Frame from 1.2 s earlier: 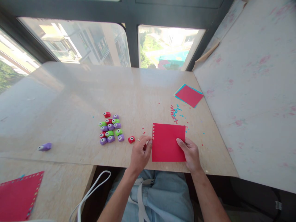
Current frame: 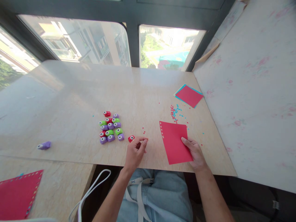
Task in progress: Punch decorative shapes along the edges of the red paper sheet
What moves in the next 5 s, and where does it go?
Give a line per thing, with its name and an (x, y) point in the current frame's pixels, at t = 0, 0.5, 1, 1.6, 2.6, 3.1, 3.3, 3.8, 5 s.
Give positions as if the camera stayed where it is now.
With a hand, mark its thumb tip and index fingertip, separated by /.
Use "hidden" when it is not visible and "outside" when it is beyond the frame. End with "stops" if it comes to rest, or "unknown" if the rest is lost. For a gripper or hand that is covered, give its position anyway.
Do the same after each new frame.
red craft punch: (131, 139) (131, 139) (131, 139) (131, 139) (113, 146) (98, 148) (91, 149) stops
bunch of purple, green and red craft punches: (110, 127) (110, 127) (110, 127) (110, 127) (110, 127) (110, 127) (107, 128) (105, 127) (94, 119)
left hand: (147, 140)/(148, 141) (142, 139)/(143, 137) (144, 136)/(144, 138) (138, 141)/(137, 140) (114, 145)/(115, 140) (120, 136)/(114, 128) (137, 140)/(136, 130) (125, 134)/(130, 125) (117, 120)/(121, 114)

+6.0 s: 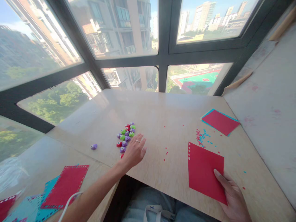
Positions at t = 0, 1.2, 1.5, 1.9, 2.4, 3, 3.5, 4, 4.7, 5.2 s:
red paper sheet with a partly punched edge: (206, 171) (207, 170) (199, 171) (198, 170) (197, 171) (197, 171) (193, 170) (187, 169) stops
red craft punch: (123, 156) (124, 158) (122, 158) (123, 157) (120, 151) (120, 150) (123, 150) (125, 149) (117, 149) (116, 148)
purple craft punch: (123, 150) (123, 150) (123, 150) (123, 150) (123, 150) (123, 150) (123, 150) (123, 150) (123, 150) (126, 144)
left hand: (145, 147)/(146, 140) (127, 159)/(123, 158) (125, 160)/(120, 158) (124, 158)/(121, 154) (123, 152)/(120, 148) (121, 153)/(117, 147) (124, 152)/(121, 150) (127, 151)/(124, 147) (119, 150)/(116, 145) (129, 147)/(127, 145)
right hand: (214, 170)/(210, 167) (213, 169)/(211, 166) (208, 169)/(206, 166) (206, 169)/(205, 165) (205, 170)/(204, 166) (204, 169)/(204, 168) (201, 169)/(201, 167) (196, 167)/(195, 167) (196, 168)/(197, 170) (197, 168)/(196, 170)

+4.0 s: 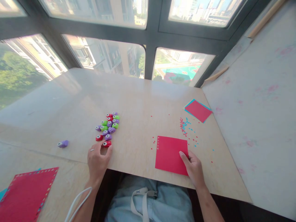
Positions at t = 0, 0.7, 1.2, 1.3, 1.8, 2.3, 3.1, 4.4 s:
red paper sheet with a partly punched edge: (172, 155) (173, 156) (172, 155) (172, 155) (174, 155) (158, 152) (192, 121) (200, 120)
red craft punch: (107, 144) (96, 144) stops
purple craft punch: (108, 137) (108, 137) (109, 141) (114, 140) (136, 144) (135, 143) (130, 146) (126, 149)
left hand: (110, 145)/(106, 142) (99, 145)/(94, 140) (112, 141)/(110, 138) (115, 141)/(113, 139) (133, 146)/(134, 144) (134, 143)/(133, 142) stops
right hand: (180, 152)/(178, 152) (180, 154)/(179, 154) (180, 153)/(179, 154) (181, 152)/(179, 154) (183, 153)/(180, 153) (165, 142)/(160, 143) (197, 119)/(196, 121) (209, 121)/(208, 121)

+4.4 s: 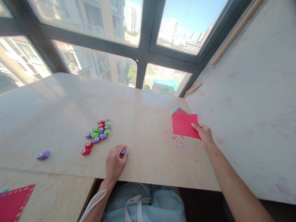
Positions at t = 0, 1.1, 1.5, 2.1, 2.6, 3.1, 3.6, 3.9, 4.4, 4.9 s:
red paper sheet with a partly punched edge: (185, 125) (164, 144) (161, 145) (160, 144) (153, 139) (154, 140) (153, 138) stops
purple craft punch: (124, 151) (134, 148) (130, 146) (133, 144) (138, 140) stops
left hand: (126, 151)/(127, 147) (137, 149)/(136, 142) (132, 148)/(129, 141) (133, 146)/(134, 138) (137, 142)/(139, 137) stops
right hand: (192, 124)/(191, 125) (172, 140)/(174, 146) (169, 141)/(170, 147) (167, 140)/(168, 145) (160, 135)/(158, 137) (161, 135)/(160, 140) (160, 135)/(159, 140) (159, 135)/(159, 141) (158, 133)/(157, 139) (157, 133)/(155, 138)

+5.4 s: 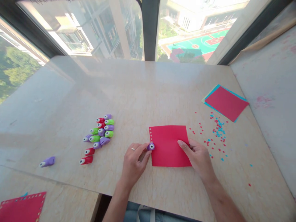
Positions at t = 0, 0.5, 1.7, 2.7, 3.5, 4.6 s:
left hand: (149, 151)/(150, 144) (149, 151)/(150, 144) (149, 151)/(151, 144) (146, 148)/(145, 151) (156, 144)/(144, 154) (156, 145)/(145, 151)

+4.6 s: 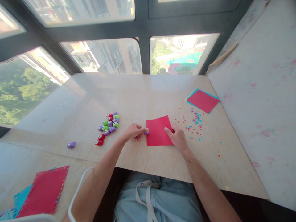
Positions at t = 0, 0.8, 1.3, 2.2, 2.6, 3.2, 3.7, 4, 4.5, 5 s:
red paper sheet with a partly punched edge: (159, 131) (159, 131) (159, 131) (160, 131) (161, 131) (161, 131) (161, 135) (174, 139) (205, 135) (206, 136)
purple craft punch: (147, 132) (147, 132) (147, 132) (147, 131) (143, 132) (136, 133) (133, 134) (134, 134) (133, 135) (108, 153)
left hand: (149, 129)/(142, 135) (149, 130)/(143, 136) (150, 130)/(144, 136) (148, 134)/(147, 129) (144, 134)/(143, 132) (136, 134)/(135, 133) (133, 135)/(133, 134) (134, 134)/(134, 134) (133, 136)/(133, 135) (107, 154)/(110, 152)
right hand: (166, 128)/(167, 131) (166, 128)/(166, 131) (166, 128)/(166, 131) (168, 128)/(169, 132) (169, 127)/(171, 132) (169, 128)/(168, 130) (168, 130)/(167, 132) (182, 135)/(184, 140) (215, 138)/(215, 137) (213, 139)/(215, 144)

